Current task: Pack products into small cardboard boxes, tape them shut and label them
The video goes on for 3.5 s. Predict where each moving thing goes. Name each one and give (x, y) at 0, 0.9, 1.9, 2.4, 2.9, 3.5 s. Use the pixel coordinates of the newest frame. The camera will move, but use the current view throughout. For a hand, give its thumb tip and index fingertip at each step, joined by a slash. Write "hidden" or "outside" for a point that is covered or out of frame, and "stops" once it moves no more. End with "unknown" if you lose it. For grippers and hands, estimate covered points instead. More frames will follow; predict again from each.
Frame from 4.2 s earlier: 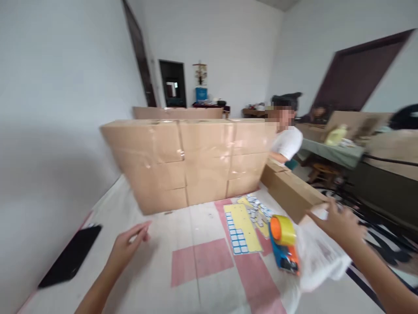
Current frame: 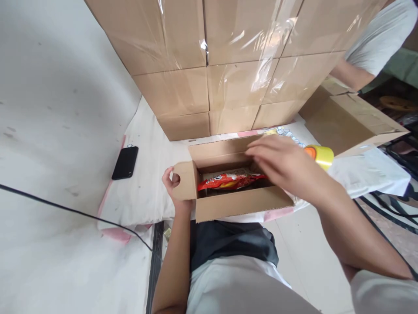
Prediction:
tape dispenser with yellow roll: (318, 158) (318, 158) (330, 174) (318, 176) (318, 193) (318, 226)
right hand: (259, 161)/(248, 160) (286, 156)/(274, 141) (332, 173)/(342, 164) (316, 168)/(312, 166) unknown

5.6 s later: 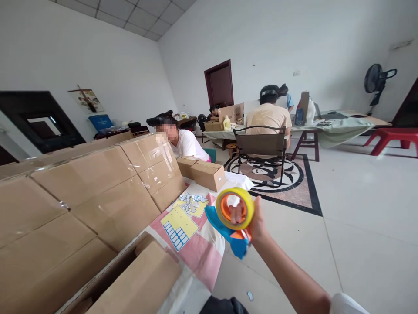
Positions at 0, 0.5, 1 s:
tape dispenser with yellow roll: (232, 218) (209, 211) (202, 208)
right hand: (257, 197)/(242, 216) (206, 197)/(206, 201) (194, 228)/(196, 233)

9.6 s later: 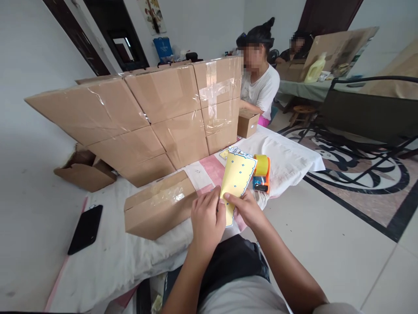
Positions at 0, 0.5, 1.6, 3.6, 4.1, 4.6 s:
small cardboard box with smooth flaps: (161, 204) (161, 204) (161, 204) hidden (243, 135) hidden
small cardboard box with ragged flaps: (85, 170) (85, 170) (85, 170) (85, 170) (85, 170) (76, 163)
yellow sheet of blue-edged labels: (236, 181) (232, 174) (224, 173) stops
left hand: (220, 200)/(222, 187) (203, 202)/(209, 192) (137, 213)/(135, 210) (130, 201)/(144, 201) (96, 181)/(96, 181) (85, 167)/(77, 165)
right hand: (224, 194)/(221, 190) (226, 183)/(226, 175) (208, 187)/(206, 189) unknown

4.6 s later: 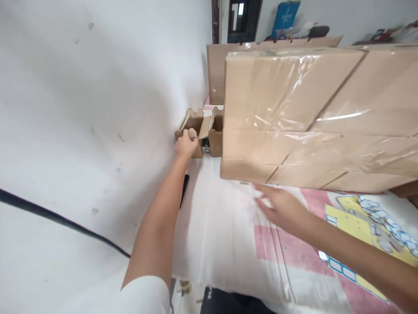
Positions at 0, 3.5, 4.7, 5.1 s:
small cardboard box with ragged flaps: (194, 133) (303, 289) (300, 288) (302, 279)
small green bottle: (206, 147) (281, 261) (287, 268) (289, 271)
white tube: hidden hidden (272, 253) (287, 257)
left hand: (195, 139)/(190, 133) (254, 261)/(242, 255) (248, 261)/(227, 246) (260, 277)/(256, 258)
right hand: (257, 196)/(252, 183) (286, 268)/(270, 232) (284, 262)/(275, 242) (349, 250)/(329, 232)

